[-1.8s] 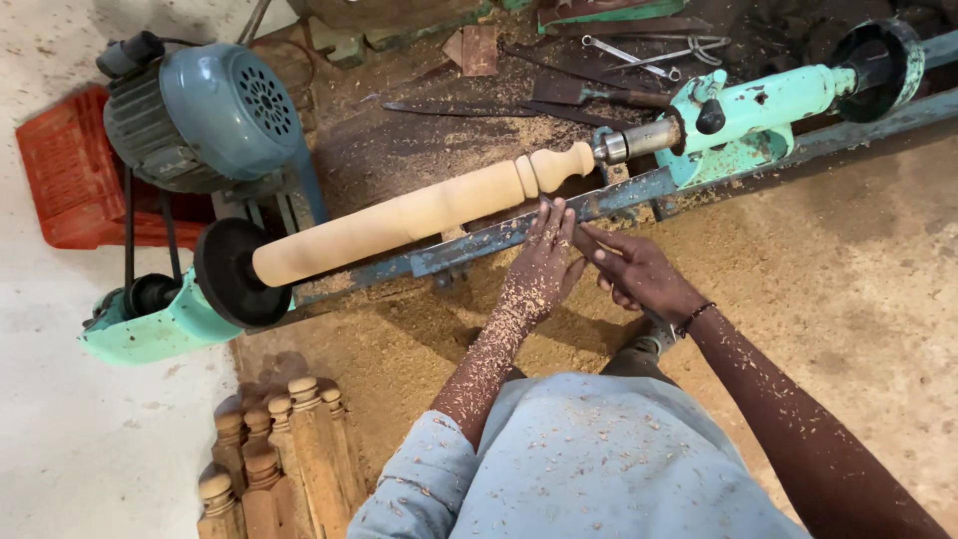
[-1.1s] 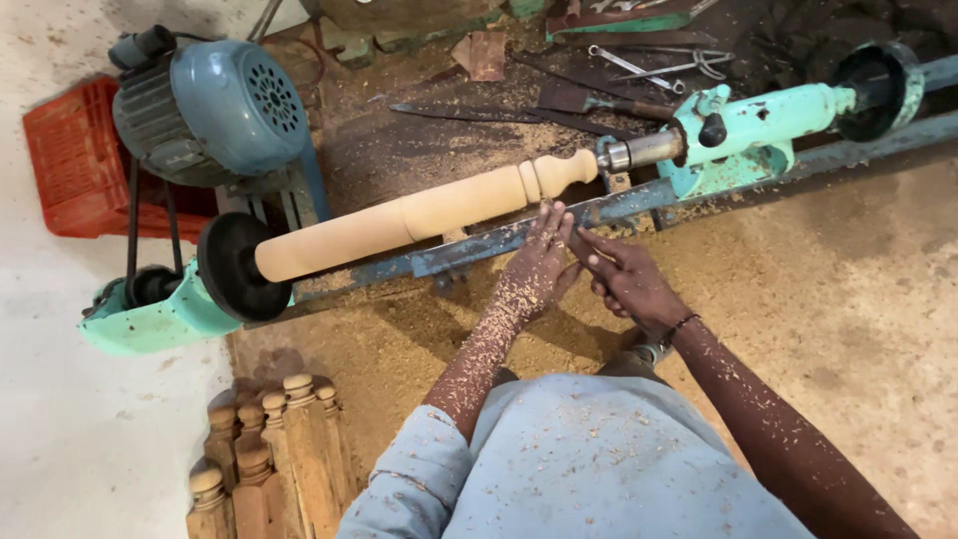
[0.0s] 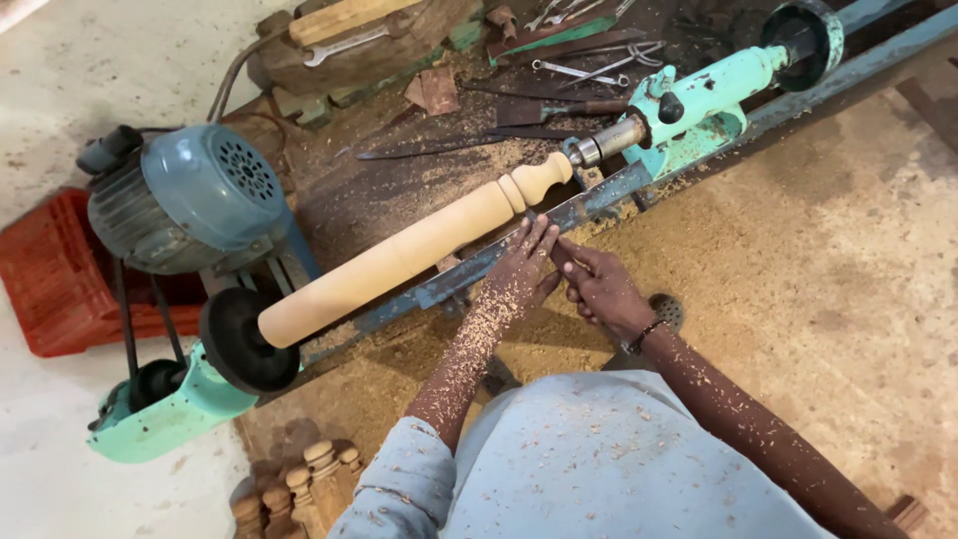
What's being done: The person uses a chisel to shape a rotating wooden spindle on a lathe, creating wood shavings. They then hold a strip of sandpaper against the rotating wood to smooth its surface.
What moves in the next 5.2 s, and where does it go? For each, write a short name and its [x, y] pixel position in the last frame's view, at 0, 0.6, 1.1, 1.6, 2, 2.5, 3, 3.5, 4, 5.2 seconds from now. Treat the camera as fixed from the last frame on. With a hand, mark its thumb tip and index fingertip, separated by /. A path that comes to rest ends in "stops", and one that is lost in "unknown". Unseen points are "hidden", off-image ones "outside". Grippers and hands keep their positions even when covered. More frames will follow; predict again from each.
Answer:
left hand: [561, 274]/[551, 227] [560, 277]/[548, 229] [558, 276]/[547, 226] [564, 274]/[544, 223] [563, 273]/[541, 222] [561, 270]/[542, 223] [563, 272]/[544, 223] [562, 273]/[545, 224] [545, 271]/[543, 225] [542, 274]/[541, 224]

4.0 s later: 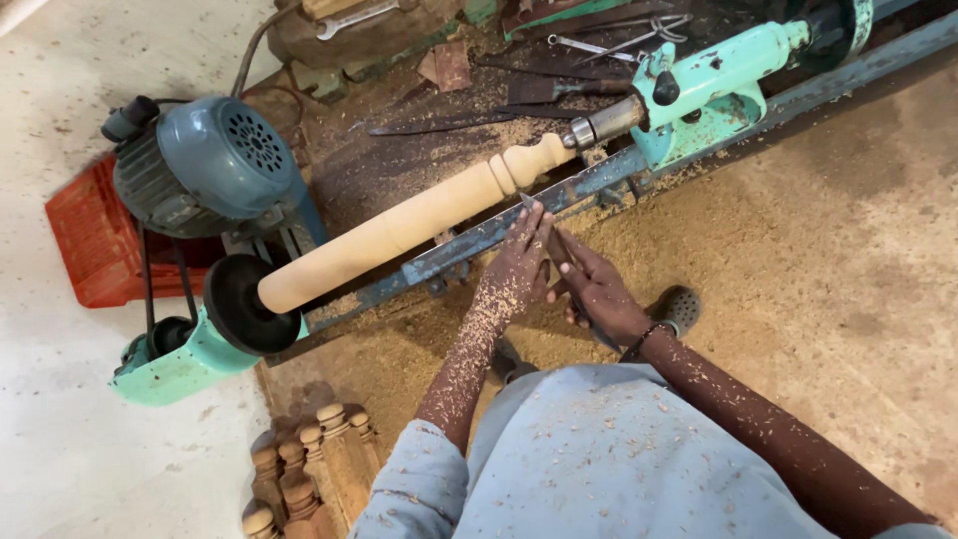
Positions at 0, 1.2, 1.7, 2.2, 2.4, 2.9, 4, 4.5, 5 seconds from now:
narrow dark metal chisel: [566, 266] [552, 258] [556, 257] [574, 252] [580, 250] [596, 238] [616, 206] [608, 186] [613, 197]
left hand: [546, 259]/[546, 212] [542, 261]/[545, 210] [548, 260]/[546, 211] [558, 266]/[552, 206] [560, 266]/[552, 205] [574, 257]/[559, 201] [594, 239]/[569, 186] [594, 226]/[565, 179] [571, 213]/[535, 177]
right hand: [563, 270]/[559, 235] [548, 269]/[550, 226] [552, 267]/[553, 225] [571, 261]/[563, 224] [575, 257]/[564, 223] [594, 242]/[577, 210] [621, 207]/[591, 184] [623, 190]/[591, 176] [644, 211]/[606, 188]

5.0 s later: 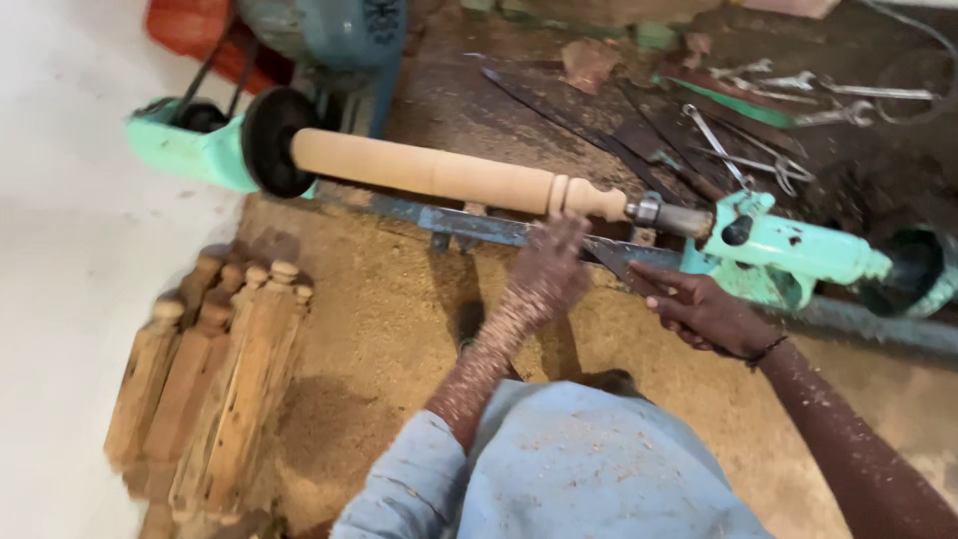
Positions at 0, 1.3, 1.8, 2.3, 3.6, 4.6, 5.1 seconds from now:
narrow dark metal chisel: [632, 275] [780, 112] [722, 133] stops
wide flat chisel with dark handle: [665, 159] [665, 159] [637, 167] [649, 167] [582, 341] [580, 326] [575, 323]
left hand: [591, 267]/[582, 217] [578, 214]/[570, 193] [560, 230]/[566, 198] [559, 226]/[562, 209] [545, 326]/[574, 285] [567, 328]/[594, 292] [564, 327]/[590, 292]
right hand: [651, 306]/[633, 266] [790, 89]/[773, 102] [639, 181]/[637, 184] [676, 187]/[679, 166] [568, 400]/[579, 370] [576, 384]/[587, 350] [575, 384]/[589, 349]

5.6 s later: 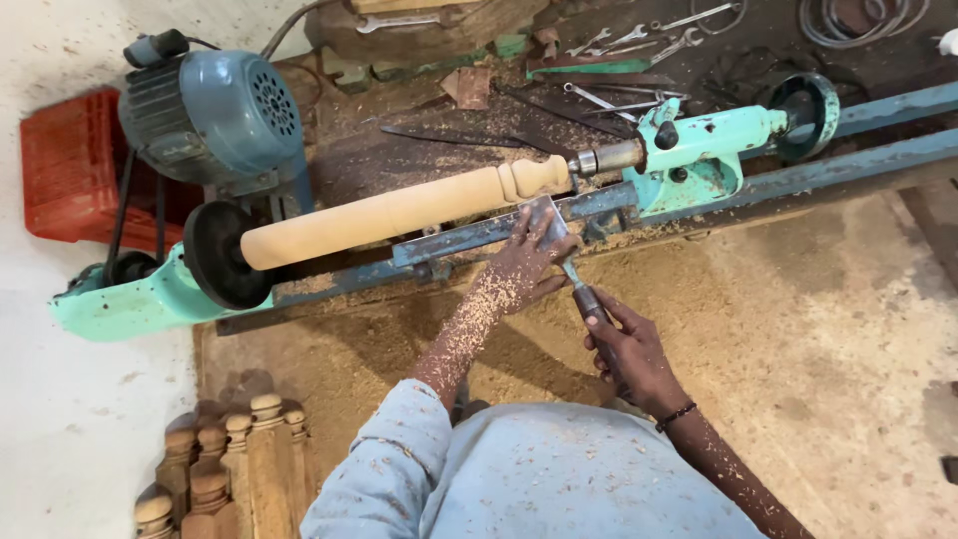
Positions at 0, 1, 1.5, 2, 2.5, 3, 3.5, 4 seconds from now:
right hand: [591, 322]/[590, 290] [590, 324]/[590, 291] [596, 321]/[596, 291] [607, 318]/[601, 285] [612, 310]/[604, 281] [609, 314]/[601, 283] [588, 327]/[589, 296] [576, 332]/[579, 299]

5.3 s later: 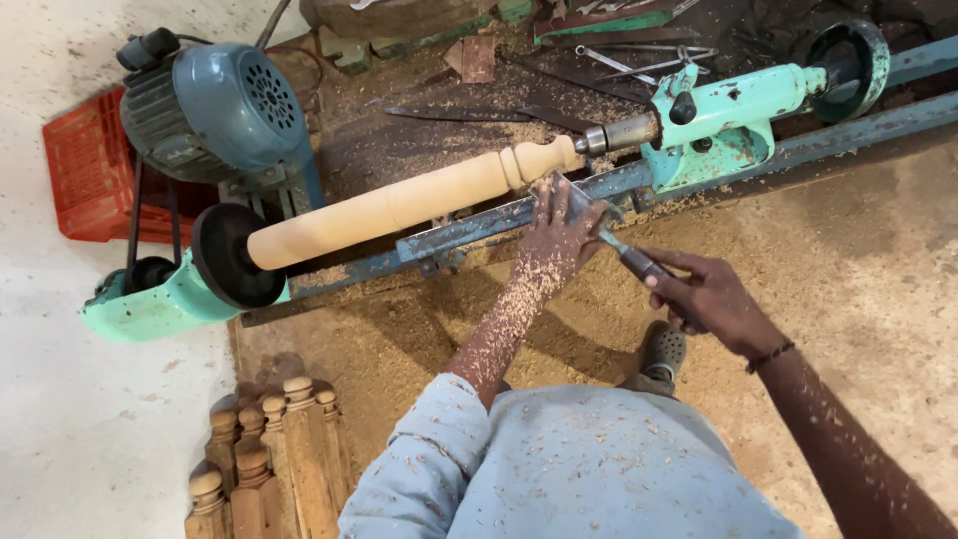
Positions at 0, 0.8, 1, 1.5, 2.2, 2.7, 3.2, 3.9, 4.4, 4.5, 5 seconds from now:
wide flat chisel with dark handle: [615, 244] [619, 251] [620, 250] [620, 248] [619, 247] [617, 248] [621, 247] [621, 247] [628, 244] [628, 244] [634, 238]
left hand: [605, 242]/[603, 203] [611, 246]/[627, 199] [610, 243]/[628, 198] [609, 241]/[629, 198] [609, 243]/[627, 198] [610, 242]/[626, 198] [611, 241]/[628, 195] stops
right hand: [654, 284]/[644, 252] [636, 302]/[642, 267] [636, 301]/[642, 265] [637, 300]/[642, 266] [638, 299]/[642, 264] [636, 299]/[640, 264] [638, 299]/[642, 264] [638, 299]/[646, 263] [648, 296]/[651, 260] [650, 295]/[652, 262] [664, 286]/[662, 254]

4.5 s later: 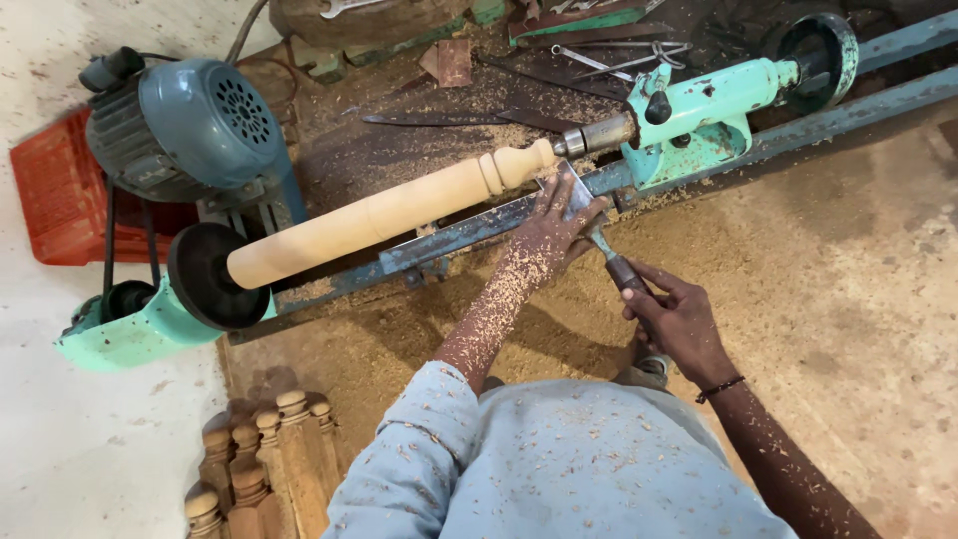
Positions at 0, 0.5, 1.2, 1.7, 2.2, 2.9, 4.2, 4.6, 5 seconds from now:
wide flat chisel with dark handle: [605, 247] [611, 240] [620, 230] [628, 225] [629, 212] [626, 186] [629, 198] [579, 244] [568, 248]
left hand: [598, 243]/[609, 195] [599, 235]/[606, 191] [604, 230]/[606, 182] [611, 224]/[607, 182] [616, 214]/[603, 170] [617, 198]/[595, 148] [612, 195]/[599, 154] [569, 240]/[570, 197] [560, 247]/[570, 215]
right hand: [627, 298]/[629, 264] [641, 288]/[639, 256] [660, 270]/[648, 237] [670, 266]/[658, 229] [676, 252]/[657, 213] [681, 222]/[658, 181] [679, 243]/[659, 193] [599, 307]/[600, 256] [579, 310]/[586, 263]

